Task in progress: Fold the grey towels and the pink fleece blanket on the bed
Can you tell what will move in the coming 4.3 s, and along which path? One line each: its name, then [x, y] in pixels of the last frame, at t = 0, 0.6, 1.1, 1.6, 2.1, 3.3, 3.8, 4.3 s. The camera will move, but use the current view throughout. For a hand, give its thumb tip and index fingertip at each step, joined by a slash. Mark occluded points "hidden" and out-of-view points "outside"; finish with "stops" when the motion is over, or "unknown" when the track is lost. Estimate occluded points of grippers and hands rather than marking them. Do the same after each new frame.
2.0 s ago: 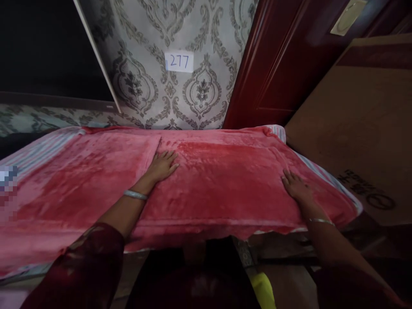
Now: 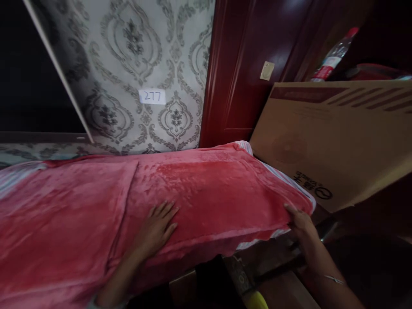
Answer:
pink fleece blanket: [161, 197] [146, 204] [143, 205] [145, 204] [142, 208] [140, 201] [137, 204] [142, 204]
left hand: [174, 223]/[178, 209] [151, 209]/[153, 204] [166, 186]/[170, 184] [162, 169]/[163, 159] [159, 174]/[161, 164] [153, 214]/[147, 192] [149, 203]/[146, 182] [154, 185]/[152, 166]
right hand: [280, 202]/[282, 204] [181, 222]/[172, 219] [183, 228]/[173, 223] [169, 228]/[154, 225] [159, 237]/[145, 234] [218, 236]/[229, 210] [212, 229]/[220, 203] [212, 224]/[222, 199]

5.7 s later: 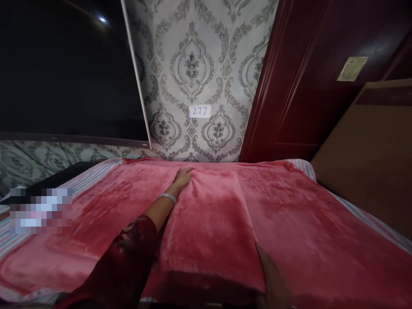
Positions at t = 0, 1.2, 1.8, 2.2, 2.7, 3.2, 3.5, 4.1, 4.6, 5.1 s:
left hand: [193, 178]/[195, 170] [176, 230]/[182, 209] [188, 191]/[184, 178] [191, 175]/[185, 167] [190, 176]/[188, 168] [195, 173]/[193, 163] [203, 183]/[200, 174] [204, 184]/[199, 175] [206, 210]/[203, 191] [203, 221]/[202, 200]
right hand: [257, 278]/[260, 247] [261, 287]/[252, 247] [247, 198]/[245, 190] [233, 174]/[232, 177] [232, 178]/[229, 177] [216, 178]/[221, 171] [215, 184]/[220, 177] [215, 184]/[220, 178] [214, 207]/[216, 193] unknown

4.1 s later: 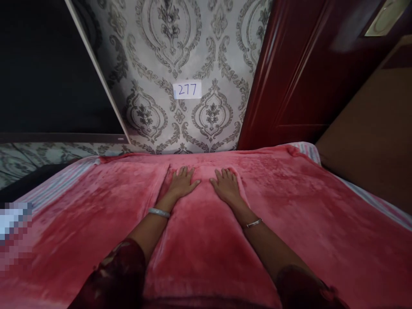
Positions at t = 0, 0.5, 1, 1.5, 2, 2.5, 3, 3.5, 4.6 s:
left hand: [199, 180]/[193, 168] [203, 214]/[198, 190] [201, 227]/[198, 200] [202, 262]/[201, 224] [199, 275]/[201, 237] [195, 208]/[194, 190] [202, 198]/[200, 184] [202, 198]/[199, 184] [181, 168]/[179, 170]
right hand: [212, 179]/[217, 170] [212, 209]/[213, 191] unknown

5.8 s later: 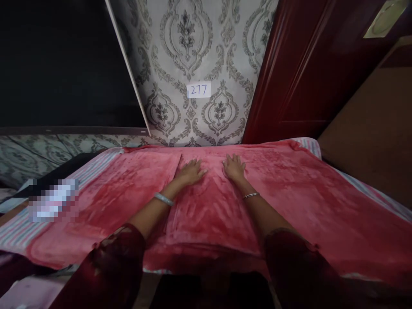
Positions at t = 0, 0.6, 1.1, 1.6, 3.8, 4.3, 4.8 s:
pink fleece blanket: [174, 191] [174, 191] [174, 191] [174, 191] hidden [204, 195] [211, 197]
left hand: [206, 170]/[201, 160] [211, 223]/[209, 196] [211, 222]/[208, 196] [201, 248]/[211, 225] unknown
right hand: [224, 160]/[226, 154] [215, 210]/[214, 194] [215, 210]/[214, 193] [223, 240]/[216, 218] [255, 233]/[253, 219] [259, 228]/[256, 215] unknown

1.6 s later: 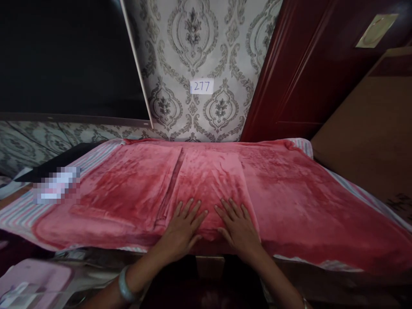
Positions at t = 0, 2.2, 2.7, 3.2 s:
pink fleece blanket: [174, 185] hidden [202, 185] [209, 187]
right hand: [218, 226]/[213, 207] [247, 220]/[247, 209] [251, 215]/[249, 205] unknown

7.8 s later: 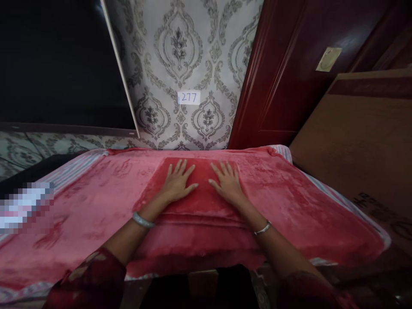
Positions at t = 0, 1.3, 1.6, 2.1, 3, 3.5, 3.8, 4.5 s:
left hand: [196, 185]/[191, 168] [185, 170]/[179, 162] [185, 170]/[179, 162] [191, 175]/[187, 163] [192, 205]/[192, 189] [188, 210]/[190, 196] [181, 224]/[185, 206] [180, 180]/[176, 169]
right hand: [210, 182]/[212, 167] [213, 172]/[218, 165] [213, 171]/[218, 165] [206, 173]/[208, 165] [201, 204]/[201, 191] [204, 213]/[203, 198] [211, 221]/[208, 204] [206, 183]/[207, 171]

